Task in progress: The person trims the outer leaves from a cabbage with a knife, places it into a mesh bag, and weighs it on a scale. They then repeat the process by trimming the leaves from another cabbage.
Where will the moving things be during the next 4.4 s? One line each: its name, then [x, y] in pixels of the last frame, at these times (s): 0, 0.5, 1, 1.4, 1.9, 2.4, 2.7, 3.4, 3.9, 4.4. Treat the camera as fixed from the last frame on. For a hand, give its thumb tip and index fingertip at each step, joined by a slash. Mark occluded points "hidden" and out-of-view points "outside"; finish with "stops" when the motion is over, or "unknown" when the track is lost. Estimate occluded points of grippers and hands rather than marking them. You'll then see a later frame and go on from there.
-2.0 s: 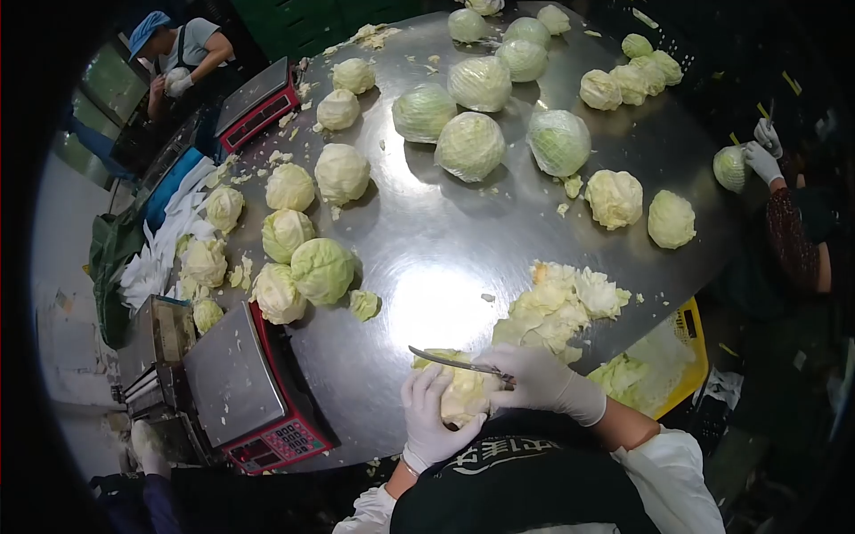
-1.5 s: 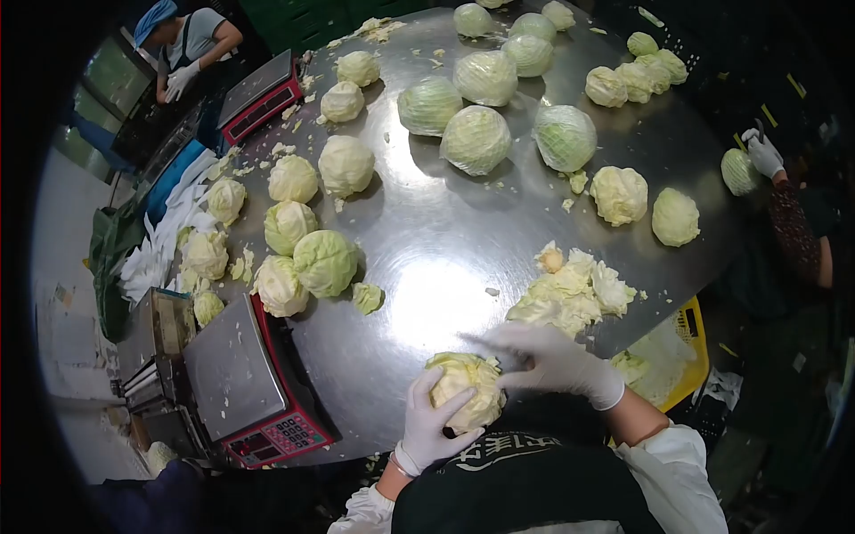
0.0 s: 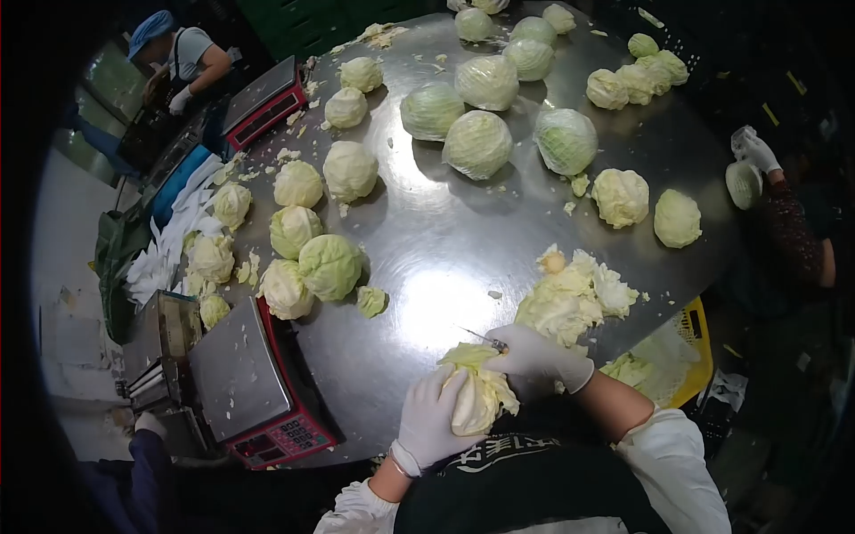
curved knife: [489, 340] [504, 342] [522, 344] [507, 348] [510, 343] [513, 337] [514, 341] [474, 326] [541, 297] [529, 352]
pale cabbage: [474, 395] [417, 400] [457, 383] [469, 387] [466, 377] [471, 372] [472, 366] [422, 343] [384, 324] [244, 232]
pile of cabbage leaves: [572, 296] [587, 289] [648, 287] stops
left hand: [485, 432]/[465, 370] [438, 435]/[391, 378] [459, 395]/[452, 366] [486, 410]/[452, 360] [428, 366]/[478, 357] [434, 368]/[476, 349] [433, 372]/[468, 348] [358, 361]/[403, 320] [326, 355]/[363, 312] [253, 248]/[249, 236]
right hand: [488, 367]/[488, 353] [551, 338]/[557, 330] [526, 401]/[536, 333] [508, 391]/[492, 364] [546, 366]/[565, 314] [507, 374]/[504, 341] [511, 374]/[511, 358] [469, 377]/[474, 311] [502, 347]/[501, 335] [519, 396]/[519, 367]

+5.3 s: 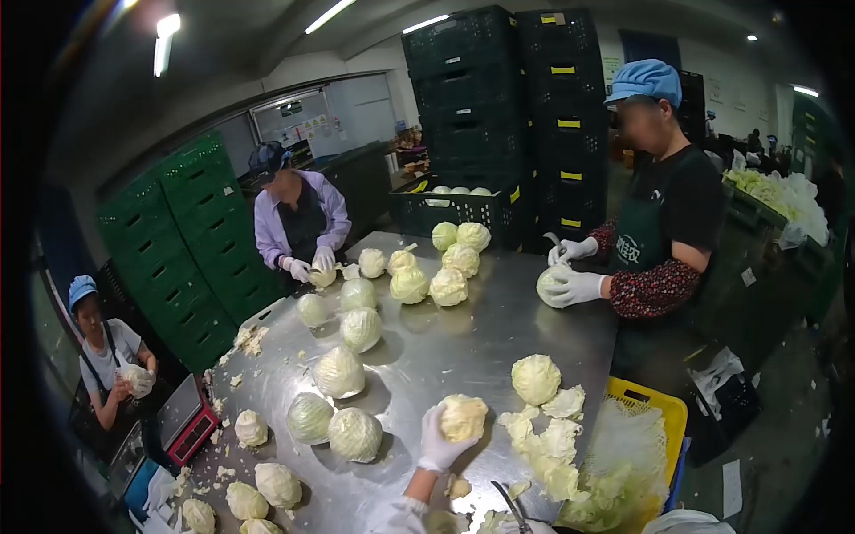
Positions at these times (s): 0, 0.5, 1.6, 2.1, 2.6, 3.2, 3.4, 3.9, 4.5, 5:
curved knife: [510, 505] outside outside outside outside outside outside outside outside outside
yellowish cabbage: [462, 418] outside outside outside outside outside outside outside outside outside
left hand: [474, 436]/[446, 405] outside outside outside outside outside outside outside outside outside
right hand: outside/[504, 529] outside outside outside outside outside outside outside outside outside

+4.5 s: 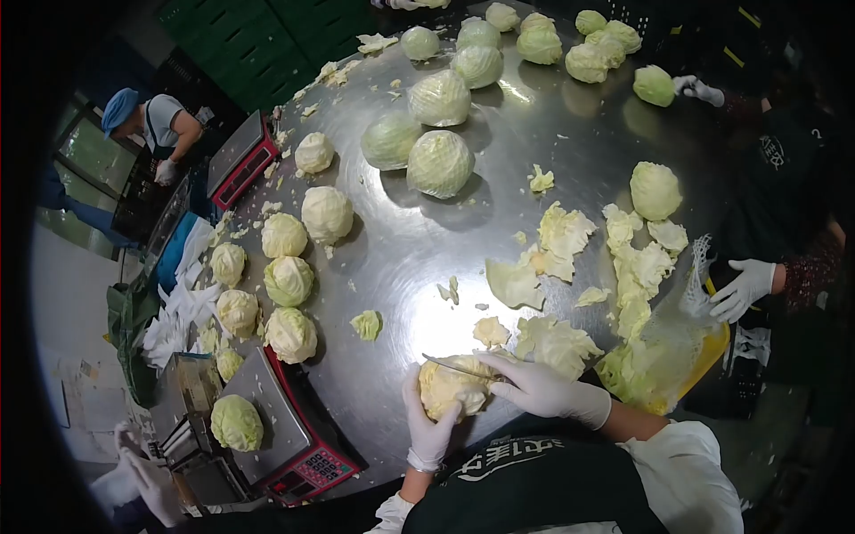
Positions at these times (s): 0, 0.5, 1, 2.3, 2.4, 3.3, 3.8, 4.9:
curved knife: [461, 368] [463, 363] [524, 277] [569, 259] [567, 252] [466, 345] [490, 380] hidden
yellowish cabbage: [453, 387] [468, 380] [458, 393] [447, 388] [447, 395] [454, 380] [443, 388] [427, 398]
left hand: [459, 402]/[419, 368] [493, 396]/[450, 369] [461, 424]/[423, 398] [433, 418]/[416, 387] [430, 422]/[408, 390] [465, 417]/[414, 378] [467, 404]/[418, 382] [445, 417]/[398, 395]
right hand: [495, 386]/[484, 354] [499, 380]/[491, 350] [537, 304]/[533, 300] [567, 283]/[559, 278] [565, 283]/[584, 251] [476, 390]/[470, 345] [482, 393]/[473, 353] [522, 287]/[536, 251]

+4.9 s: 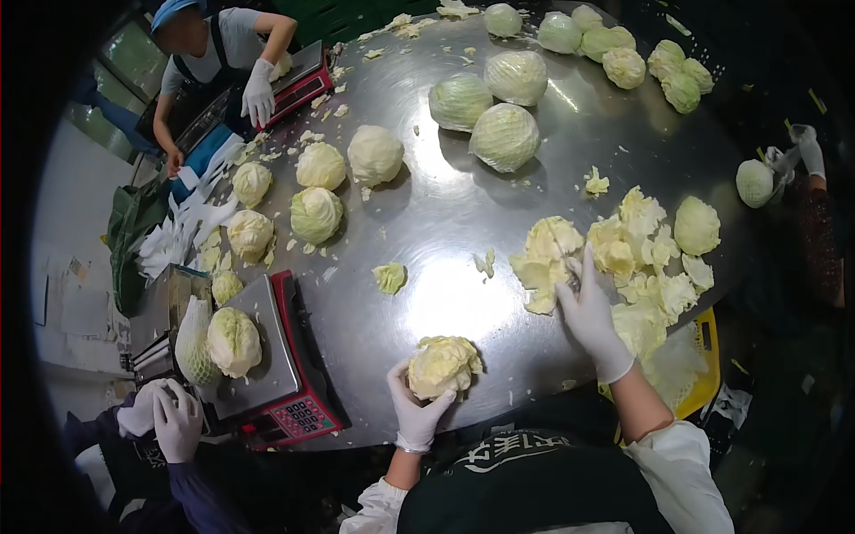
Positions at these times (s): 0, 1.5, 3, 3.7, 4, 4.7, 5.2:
curved knife: hidden [542, 276] [642, 273] [528, 306] [580, 312] [654, 292] [712, 329]
yellowish cabbage: [442, 367] [447, 384] [396, 331] [441, 327] [311, 266] [301, 258] [301, 258]
pile of cabbage leaves: [655, 274] [655, 274] [623, 271] [621, 280] [621, 280] [610, 267] [637, 252]
left hand: [457, 392]/[411, 358] [460, 415]/[425, 374] [349, 349]/[399, 325] [407, 341]/[454, 327] [304, 294]/[325, 278] [545, 293]/[515, 253] [612, 263]/[611, 242]
right hand: [568, 278]/[587, 247] [535, 309]/[537, 303] [621, 313]/[630, 285] [513, 363]/[517, 337] [558, 358]/[564, 330] [634, 336]/[633, 330] [690, 346]/[696, 337]

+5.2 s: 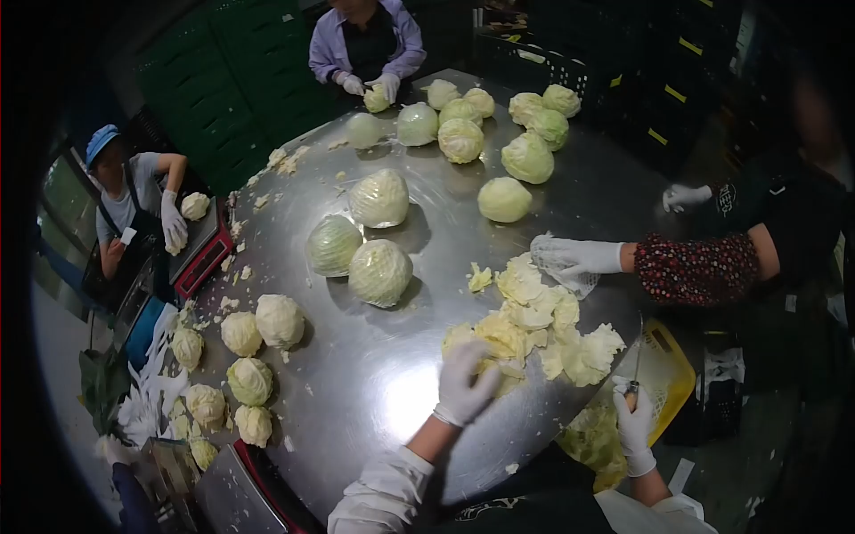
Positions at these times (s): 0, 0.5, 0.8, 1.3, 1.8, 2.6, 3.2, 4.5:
curved knife: [636, 368] [640, 344] [619, 382] [599, 379] [478, 416] [403, 469] [392, 441] [373, 427]
plastic-wrapped cabbage: [379, 272] [379, 272] [379, 272] [385, 265] [419, 421] [394, 478] [405, 469] [405, 475]
pile of cabbage leaves: [534, 331] [595, 396] [600, 420] stops
small cabbage scrap: [480, 278] [480, 278] [518, 291] hidden hidden hidden hidden hidden
left hand: [497, 368]/[491, 348] [570, 379]/[577, 359] [523, 306]/[516, 281] [408, 274]/[365, 236] [424, 452]/[384, 404] [406, 492]/[354, 475] [413, 484]/[366, 463] [394, 518]/[366, 500]
right hand: [618, 395]/[622, 382] [621, 373]/[623, 361] [605, 392]/[611, 381] [581, 392]/[582, 381] [498, 444]/[497, 428] [445, 486]/[445, 474] [436, 465]/[437, 458] [399, 453]/[396, 451]

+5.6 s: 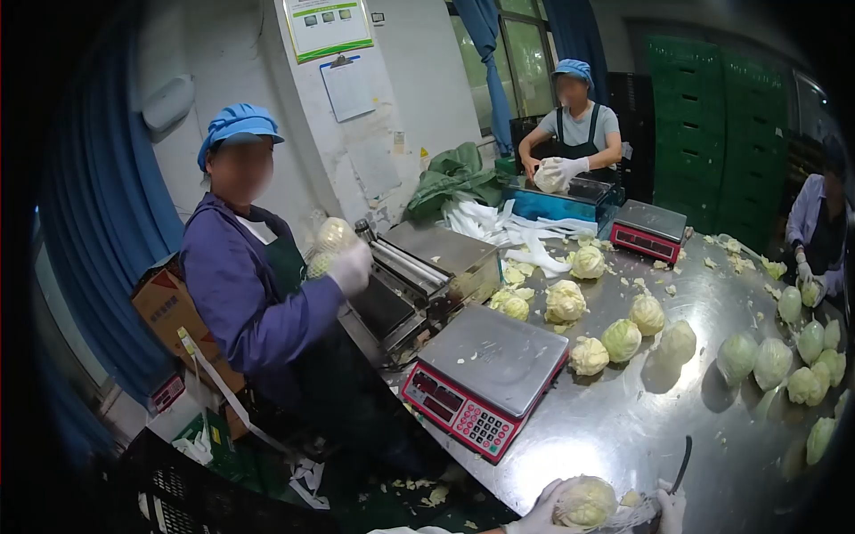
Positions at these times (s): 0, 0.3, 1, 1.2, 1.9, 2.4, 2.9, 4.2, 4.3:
curved knife: [681, 467] [646, 465] [666, 465] [648, 462] [627, 498] [642, 462] [636, 481] [656, 490] [661, 487]
plastic-wrapped cabbage: [585, 503] [624, 498] [632, 498] [634, 495] [608, 492] [596, 480] [625, 480] [653, 489] [648, 493]
left hand: [589, 533]/[599, 498] [635, 507]/[645, 486] [643, 515]/[643, 473] [629, 520]/[639, 465] [605, 520]/[594, 474] [597, 495]/[595, 453] [623, 483]/[621, 455] [647, 509]/[648, 473] [644, 509]/[644, 474]
right hand: [660, 488]/[662, 477] [630, 496]/[647, 487] [650, 481]/[655, 474] [649, 480]/[655, 484] [608, 515]/[637, 493] [645, 480]/[645, 483] [634, 499]/[647, 476] [657, 516]/[673, 495] [659, 517]/[669, 500]

